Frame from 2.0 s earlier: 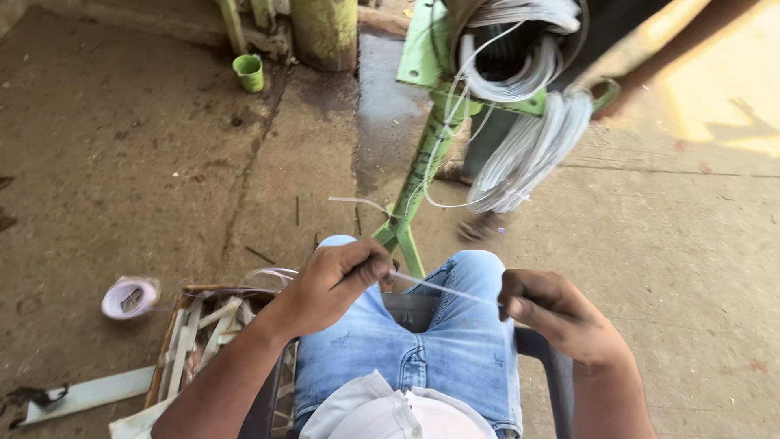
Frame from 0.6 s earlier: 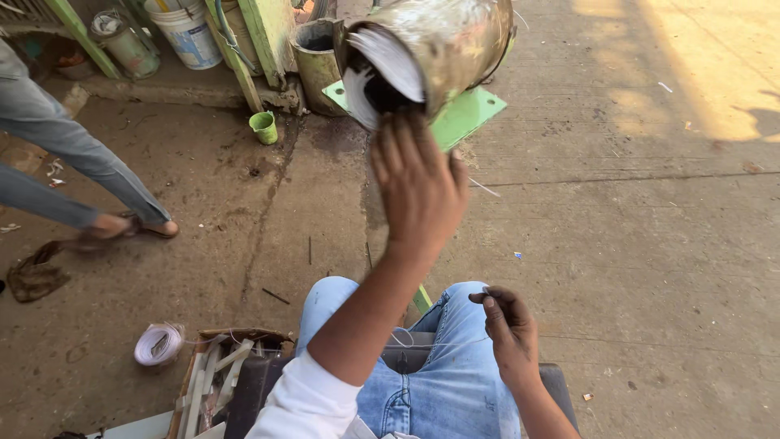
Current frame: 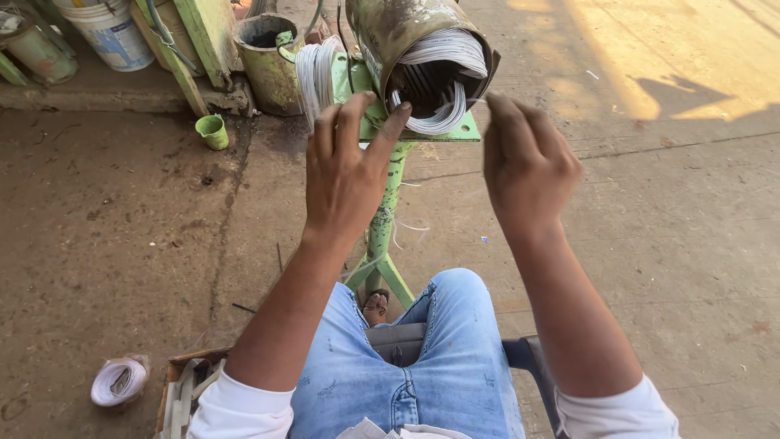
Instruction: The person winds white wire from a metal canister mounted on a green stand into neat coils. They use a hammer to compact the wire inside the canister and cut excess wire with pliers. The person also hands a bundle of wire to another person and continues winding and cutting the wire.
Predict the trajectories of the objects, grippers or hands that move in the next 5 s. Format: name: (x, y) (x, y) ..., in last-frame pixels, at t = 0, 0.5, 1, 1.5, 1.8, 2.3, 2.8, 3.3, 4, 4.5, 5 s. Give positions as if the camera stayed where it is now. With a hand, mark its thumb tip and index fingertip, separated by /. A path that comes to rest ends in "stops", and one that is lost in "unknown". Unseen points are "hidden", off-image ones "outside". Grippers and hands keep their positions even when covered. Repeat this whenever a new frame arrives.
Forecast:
thin white tying string: (478, 100) (421, 104) (408, 148) (433, 227) (440, 185) (393, 122) (396, 114) (417, 170) (430, 189) (415, 190) (413, 191)
left hand: (380, 145)/(403, 106) (403, 156)/(398, 134) (415, 154)/(408, 150) (429, 161)/(429, 148) (402, 168)/(413, 141) (394, 166)/(388, 137) (409, 139)/(395, 135) (409, 146)/(393, 145) (400, 148)/(400, 129) (435, 116)/(409, 115) (428, 133)/(401, 144)
right hand: (497, 115)/(494, 105) (451, 93)/(442, 75) (437, 135)/(418, 108) (456, 264)/(456, 240) (499, 151)/(495, 138) (449, 100)/(434, 77) (440, 113)/(439, 99) (426, 196)/(395, 192) (428, 225)/(428, 237) (382, 241)/(395, 247) (393, 255)/(395, 259)

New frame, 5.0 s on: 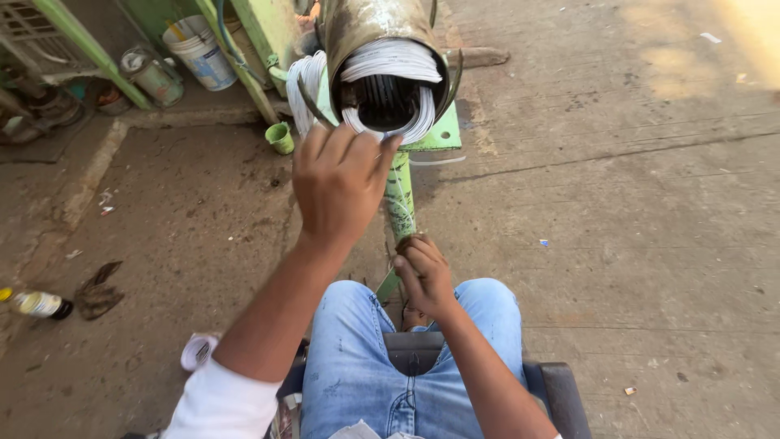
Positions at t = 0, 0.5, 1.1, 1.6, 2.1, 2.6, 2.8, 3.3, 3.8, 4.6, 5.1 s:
thin white tying string: (400, 201) (393, 181) (397, 140) (333, 156) (319, 308) (365, 169) (365, 169) (391, 150) (379, 155) (278, 209) (315, 275)
cutting pliers: hidden hidden hidden hidden hidden (404, 312) (407, 282) (495, 242) (402, 198) (399, 270) hidden
left hand: (403, 142)/(377, 155) (400, 251)/(395, 246) (350, 160)/(348, 157) (252, 155)/(218, 191) (234, 262)/(230, 267) (358, 299)/(352, 272) (420, 297)/(432, 273) (425, 157)/(373, 135) (364, 173)/(361, 168) (286, 231)/(256, 203) (296, 297)/(302, 298)
right hand: (393, 263)/(397, 267) (429, 228)/(423, 213) (422, 121)/(428, 119) (423, 158)/(429, 158) (434, 357)/(443, 347) (417, 313)/(417, 304) (419, 290)/(420, 263) (470, 248)/(459, 232) (402, 209)/(389, 201) (398, 284)/(404, 268) (426, 366)/(417, 357)

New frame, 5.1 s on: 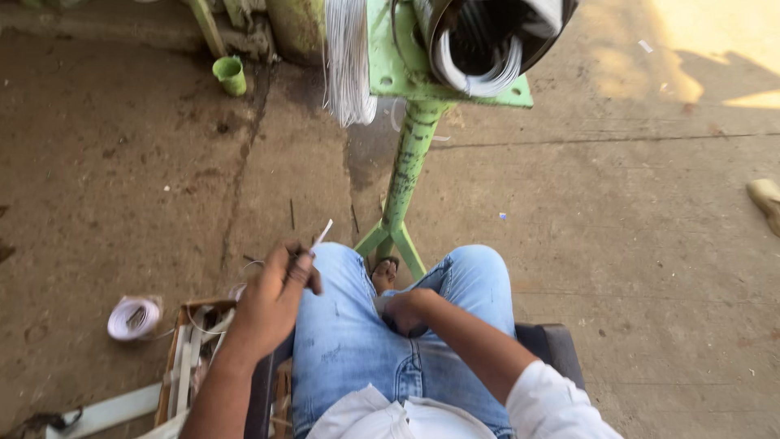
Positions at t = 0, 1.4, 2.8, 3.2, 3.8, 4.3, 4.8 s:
metal canister with white wire windings: (490, 34) (515, 45) (486, 2) stops
thin white tying string: (322, 234) (448, 260) (502, 185) (479, 170) (450, 206) (446, 97) (439, 97)
left hand: (307, 257)/(309, 258) outside (472, 117)/(446, 102) (461, 173)/(471, 172) (471, 132)/(473, 119) (459, 130)/(452, 107) (471, 112)/(454, 95)
right hand: (405, 329)/(393, 320) (468, 270)/(464, 257) (500, 72)/(479, 63) (482, 147)/(469, 126) (466, 239)/(462, 230) (507, 75)/(504, 47) (499, 69)/(473, 60)

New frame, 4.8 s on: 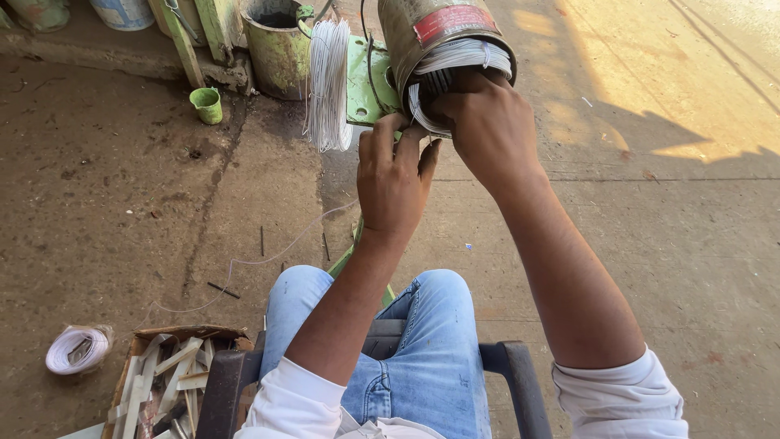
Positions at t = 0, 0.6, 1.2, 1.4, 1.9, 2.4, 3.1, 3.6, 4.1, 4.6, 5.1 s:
thin white tying string: (408, 132) (444, 157) (415, 188) (423, 152) (430, 155) (444, 150) (427, 135) (400, 166) (408, 169) (452, 151) (433, 145)
cutting pliers: hidden hidden hidden hidden hidden hidden hidden hidden (383, 332) (509, 199) (433, 171)
left hand: (435, 145)/(421, 130) (454, 172)/(443, 158) (451, 146)/(416, 135) (453, 120)/(425, 118) (433, 189)/(425, 188) (432, 183)/(439, 154) (387, 134)/(374, 134) (378, 194)/(368, 189) (426, 192)/(407, 148) (453, 150)/(446, 137) (422, 154)/(413, 148)
right hand: (459, 111)/(437, 102) (448, 175)/(421, 180) (390, 226)/(398, 218) (369, 218)/(374, 208) (409, 261)/(411, 246) (434, 191)/(443, 176) (500, 114)/(495, 124) (384, 334)/(377, 328) (383, 322)/(391, 315) (523, 243)/(502, 207) (459, 206)/(431, 184)

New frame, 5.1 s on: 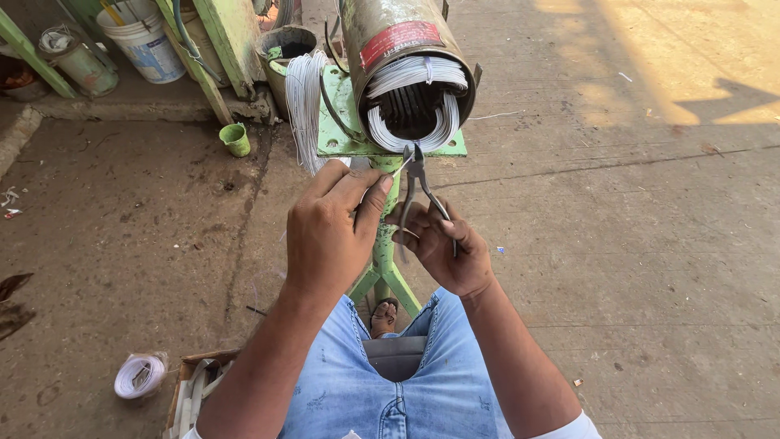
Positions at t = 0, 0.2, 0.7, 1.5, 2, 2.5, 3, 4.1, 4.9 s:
metal canister with white wire windings: (407, 71) (407, 71) (407, 71) (407, 71) (407, 71) (414, 71) (391, 100) (374, 80) (391, 54)
thin white tying string: (399, 168) (396, 170) (396, 170) (299, 268) (420, 256) (475, 260) (500, 239) (403, 280) (381, 190)
large coil of white wire: (306, 112) (306, 112) (306, 112) (306, 112) (306, 112) (309, 113) (317, 213) (411, 204) (411, 204)
left hand: (387, 179)/(380, 173) (383, 184)/(375, 179) (383, 189)/(376, 183) (273, 272)/(274, 277) (387, 261)/(385, 263) (272, 27)/(277, 23) (357, 197)/(327, 163) (380, 293)/(399, 312) (364, 67)/(310, 13)
right hand: (448, 223)/(418, 202) (436, 220)/(406, 204) (416, 201)/(394, 212) (401, 377)/(397, 370) (430, 255)/(412, 250) (473, 268)/(465, 252) (523, 259)/(520, 243) (476, 279)/(484, 231) (387, 207)/(415, 151)

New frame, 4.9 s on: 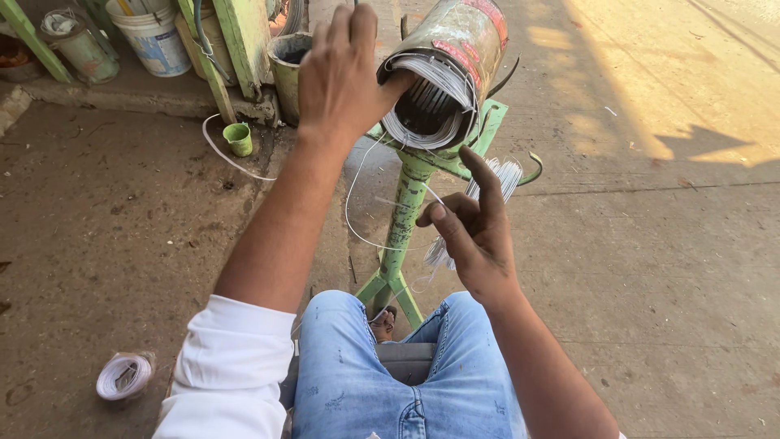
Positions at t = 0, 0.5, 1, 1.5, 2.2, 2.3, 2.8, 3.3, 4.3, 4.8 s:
metal canister with white wire windings: (444, 71) (444, 72) (446, 83) (442, 96) stops
thin white tying string: (434, 195) (436, 162) (436, 138) (395, 171) (392, 171) (392, 173) (380, 215) (411, 190) (372, 195) (396, 177)
left hand: (413, 80)/(370, 26) (406, 80)/(385, 54) (424, 88)/(392, 53) (412, 113)/(431, 75) (414, 174)/(396, 160) (413, 174)/(405, 169) (380, 250)/(355, 213) (395, 140)/(415, 129) (408, 133)/(382, 105) (408, 112)/(387, 100)
right hand: (441, 211)/(468, 161) (454, 147)/(441, 154) (419, 177)/(428, 162) (421, 177)/(424, 162) (430, 170)/(437, 158) (430, 172)/(437, 158) (428, 174)/(434, 163) (417, 184)/(433, 172) (428, 168)/(421, 148) (422, 168)/(419, 147)

